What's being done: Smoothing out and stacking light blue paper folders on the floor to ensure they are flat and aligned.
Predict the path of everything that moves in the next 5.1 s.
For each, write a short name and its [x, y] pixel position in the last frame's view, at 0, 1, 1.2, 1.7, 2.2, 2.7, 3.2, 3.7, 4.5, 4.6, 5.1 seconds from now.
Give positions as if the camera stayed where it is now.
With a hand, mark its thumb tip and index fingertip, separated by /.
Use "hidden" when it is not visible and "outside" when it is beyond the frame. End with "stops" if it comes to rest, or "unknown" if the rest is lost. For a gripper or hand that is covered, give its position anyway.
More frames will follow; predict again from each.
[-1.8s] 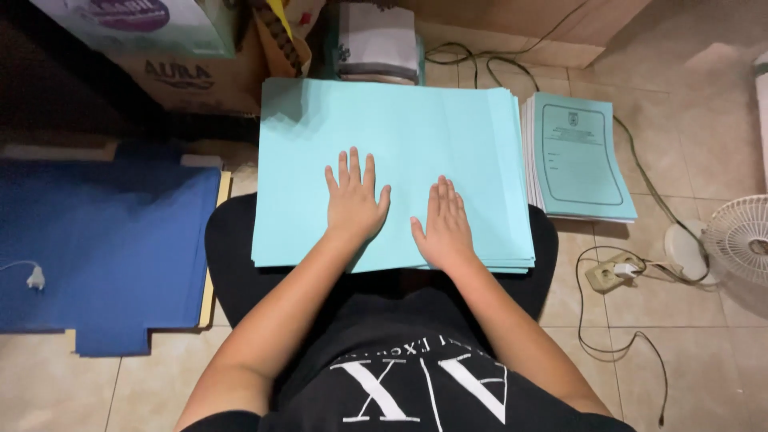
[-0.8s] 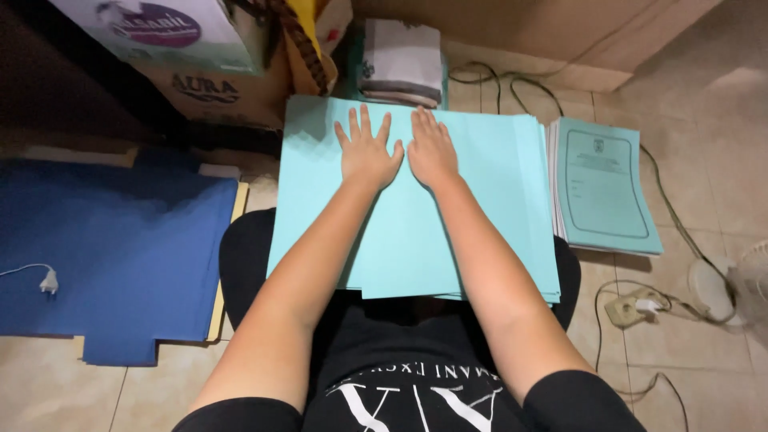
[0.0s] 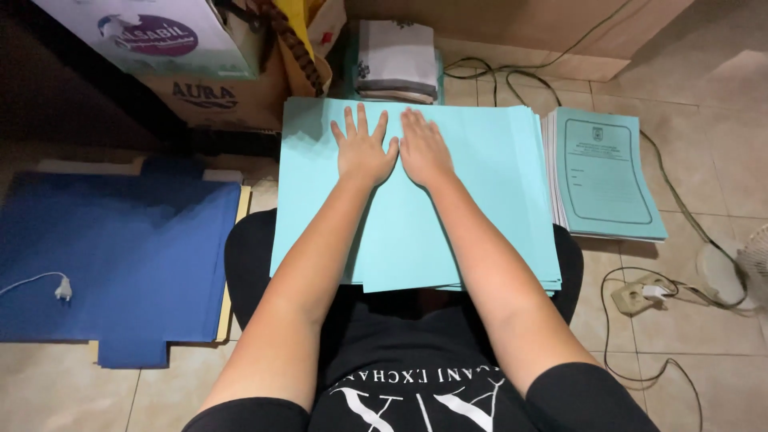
left hand: [395, 137]/[383, 114] [410, 235]/[402, 199] [409, 221]/[395, 187] [410, 185]/[394, 153] [408, 140]/[400, 114] [398, 194]/[384, 164] [408, 261]/[398, 222] [380, 173]/[362, 143] [391, 132]/[373, 109] [389, 144]/[373, 120] [405, 285]/[407, 244]
right hand: [404, 138]/[404, 114] [441, 176]/[460, 154] [445, 208]/[463, 183] [427, 209]/[448, 176] [417, 131]/[423, 107] [461, 173]/[470, 150] [429, 248]/[446, 211] [440, 205]/[463, 174] [439, 137]/[453, 117] [443, 153]/[459, 131] [464, 251]/[477, 225]

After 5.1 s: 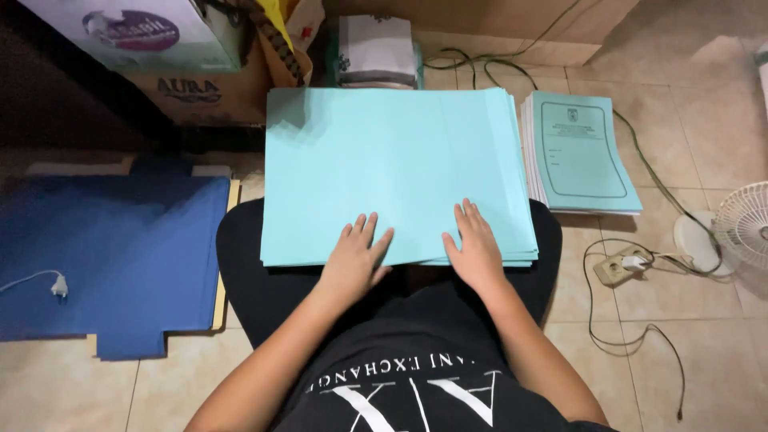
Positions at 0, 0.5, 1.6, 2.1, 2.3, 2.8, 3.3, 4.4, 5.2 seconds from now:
light blue paper folder: [427, 174] [427, 180] [467, 193] [621, 146] [601, 149] [589, 157] stops
left hand: [390, 269]/[390, 230] [406, 263]/[408, 243] [430, 238]/[433, 218] [431, 216]/[425, 190] [430, 216]/[423, 189] [429, 215]/[425, 189] [430, 214]/[427, 188] [425, 234]/[419, 203] [420, 218]/[420, 190]
right hand: [445, 234]/[458, 208] [497, 210]/[507, 198] [502, 267]/[499, 259] [613, 207]/[619, 206] [603, 197]/[605, 199] [596, 199]/[608, 204] [601, 204]/[601, 209] [527, 232]/[536, 224] [513, 246]/[513, 208]

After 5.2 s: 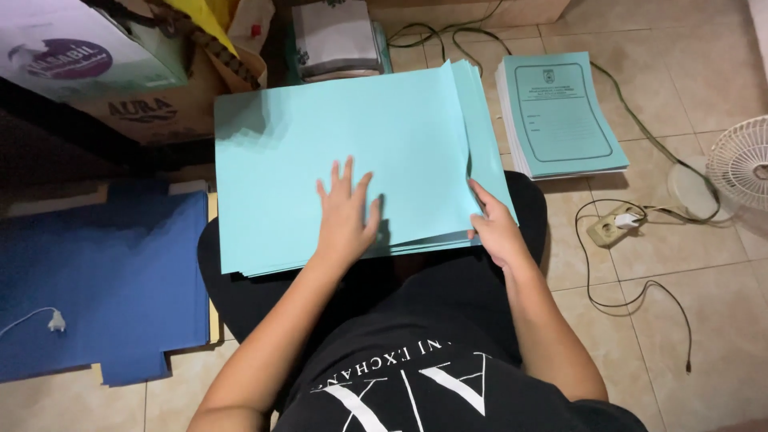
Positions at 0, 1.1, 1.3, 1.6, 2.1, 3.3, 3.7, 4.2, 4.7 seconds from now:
light blue paper folder: [348, 166] [324, 186] stops
left hand: [376, 204]/[372, 176] [430, 162]/[419, 132] [427, 162]/[414, 130] [425, 150]/[412, 118] [423, 153]/[410, 122] [419, 152]/[404, 120] [415, 149]/[406, 120] [401, 145]/[398, 121] [403, 142]/[399, 121]
right hand: [475, 220]/[472, 182] [456, 203]/[439, 179] [445, 174]/[431, 149] [455, 185]/[440, 159] [428, 116]/[417, 94] [423, 114]/[409, 91] [438, 175]/[431, 149] [397, 99]/[397, 75] [433, 182]/[435, 155]

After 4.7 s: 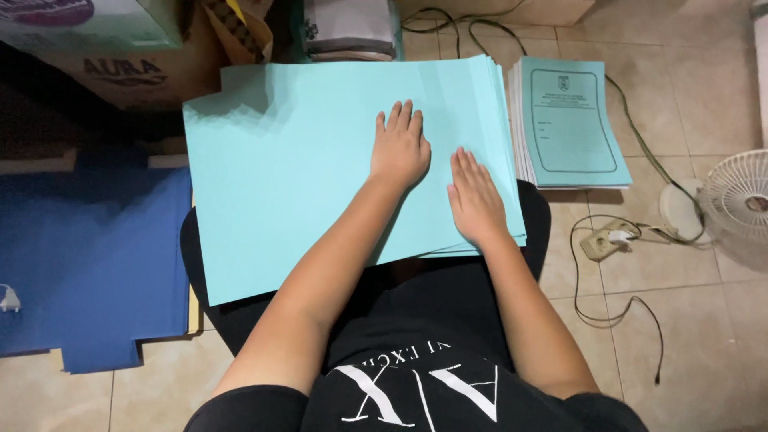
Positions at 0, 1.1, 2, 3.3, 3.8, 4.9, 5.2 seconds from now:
left hand: [421, 137]/[417, 113] [421, 137]/[417, 114] [419, 137]/[415, 113] [430, 147]/[423, 113] [418, 143]/[411, 115] [445, 103]/[439, 77] [430, 125]/[427, 97]
right hand: [450, 183]/[453, 154] [431, 138]/[434, 109] [417, 94]/[423, 68] [442, 172]/[444, 138] [429, 87]/[422, 60] [453, 212]/[458, 180] [446, 152]/[443, 123]

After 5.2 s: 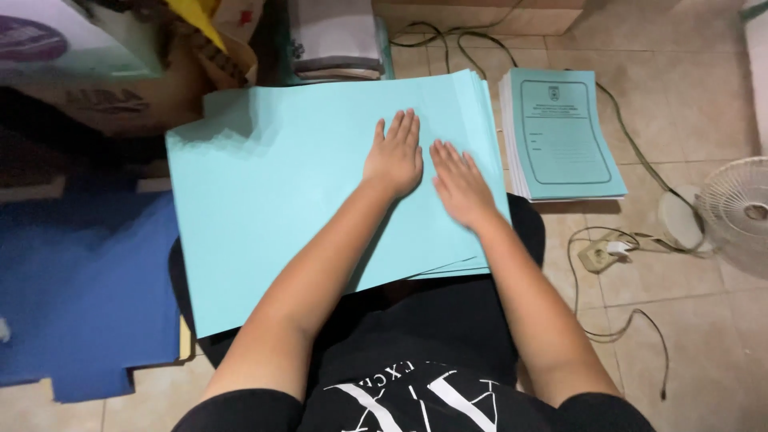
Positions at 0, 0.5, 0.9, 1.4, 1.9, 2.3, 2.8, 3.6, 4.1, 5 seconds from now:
light blue paper folder: [322, 200] [322, 200] [322, 200] [322, 200] [322, 200] [322, 200] [322, 200] [322, 200] [322, 200] [449, 151]
left hand: [419, 149]/[416, 121] [412, 161]/[405, 134] [442, 163]/[444, 132] [420, 140]/[413, 113] [427, 144]/[421, 117] [431, 121]/[424, 94] [433, 155]/[425, 126] [439, 121]/[426, 91] [443, 212]/[442, 178] [370, 202]/[387, 198]
right hand: [436, 175]/[432, 147] [417, 126]/[415, 102] [453, 249]/[457, 215] [437, 153]/[434, 124] [431, 146]/[432, 121] [454, 249]/[454, 215] [438, 134]/[436, 106] [457, 246]/[460, 214] [456, 236]/[464, 220] [477, 222]/[469, 223]

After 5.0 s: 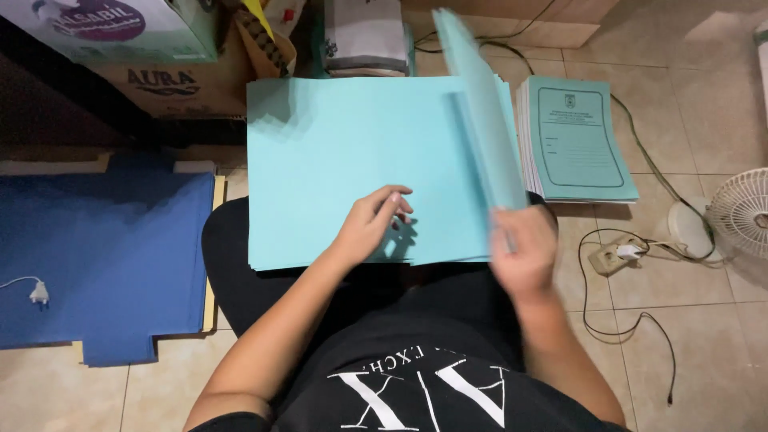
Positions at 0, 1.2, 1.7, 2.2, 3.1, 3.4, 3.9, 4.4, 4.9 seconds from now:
light blue paper folder: [476, 144] [419, 165] stops
left hand: [393, 193]/[409, 190] [443, 159]/[440, 134] [427, 153]/[426, 128] [428, 149]/[420, 123] [423, 147]/[416, 121] [419, 147]/[413, 120] [361, 99]/[341, 77] [361, 232]/[347, 199] [372, 126]/[362, 102]
right hand: [499, 217]/[491, 217] [439, 220]/[445, 190] [436, 163]/[438, 134] [441, 171]/[443, 142] [448, 196]/[451, 166] [424, 117]/[428, 91] [427, 141]/[435, 116] [420, 142]/[429, 117] [400, 132]/[399, 104]

